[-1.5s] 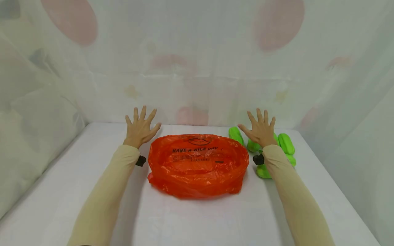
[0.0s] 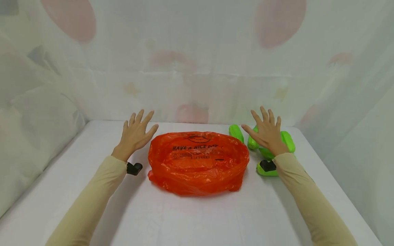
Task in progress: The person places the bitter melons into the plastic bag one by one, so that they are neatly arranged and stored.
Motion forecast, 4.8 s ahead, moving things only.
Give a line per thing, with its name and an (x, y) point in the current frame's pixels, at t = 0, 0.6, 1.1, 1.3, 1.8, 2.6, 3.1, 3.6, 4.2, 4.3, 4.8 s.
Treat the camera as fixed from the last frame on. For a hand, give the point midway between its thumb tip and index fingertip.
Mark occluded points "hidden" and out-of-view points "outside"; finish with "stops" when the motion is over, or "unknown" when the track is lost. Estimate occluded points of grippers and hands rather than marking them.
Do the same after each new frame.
green bitter melon: (271, 169) (271, 169) (271, 169) (271, 169) (271, 169) (271, 169) (271, 169) (271, 169) (270, 167) (269, 167) (266, 163)

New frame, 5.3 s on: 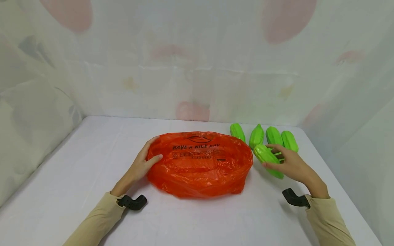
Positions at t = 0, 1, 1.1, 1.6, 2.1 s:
green bitter melon: (268, 161) (265, 151) (264, 151) (256, 147) (237, 142)
right hand: (260, 156) (259, 146) (259, 145) (249, 143) (230, 138)

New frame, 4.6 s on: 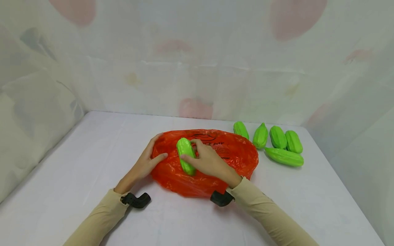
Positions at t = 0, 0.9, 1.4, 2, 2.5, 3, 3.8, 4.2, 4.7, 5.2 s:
green bitter melon: (187, 156) (178, 158) (173, 157) stops
right hand: (181, 149) (177, 151) (172, 162) (180, 154) (193, 151) (205, 149) (224, 149) (233, 145) (244, 139) (253, 140)

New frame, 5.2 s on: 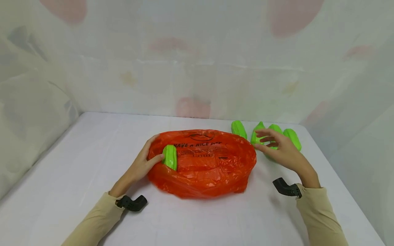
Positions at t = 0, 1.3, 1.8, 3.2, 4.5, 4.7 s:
green bitter melon: (284, 156) (284, 156) (281, 155) (278, 159) (273, 152) (273, 151)
right hand: (252, 140) (267, 149) (271, 153) (269, 157) (263, 146) (264, 144)

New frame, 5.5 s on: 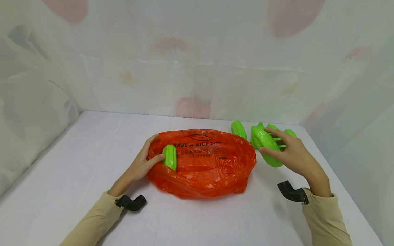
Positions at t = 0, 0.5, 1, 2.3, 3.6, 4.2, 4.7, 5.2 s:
green bitter melon: (267, 146) (258, 145) (246, 145) (216, 152) (191, 158) (189, 161) (185, 162) (183, 161)
right hand: (259, 139) (249, 139) (239, 138) (209, 148) (184, 152) (183, 152) (181, 159) (180, 159)

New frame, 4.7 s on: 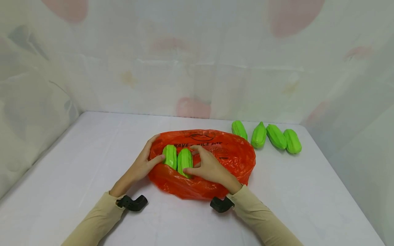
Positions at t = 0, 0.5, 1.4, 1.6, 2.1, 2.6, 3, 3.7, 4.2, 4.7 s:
right hand: (181, 159) (181, 159) (195, 149) (200, 145) (213, 136) (227, 128) (237, 124) (243, 129) (240, 133) (239, 136)

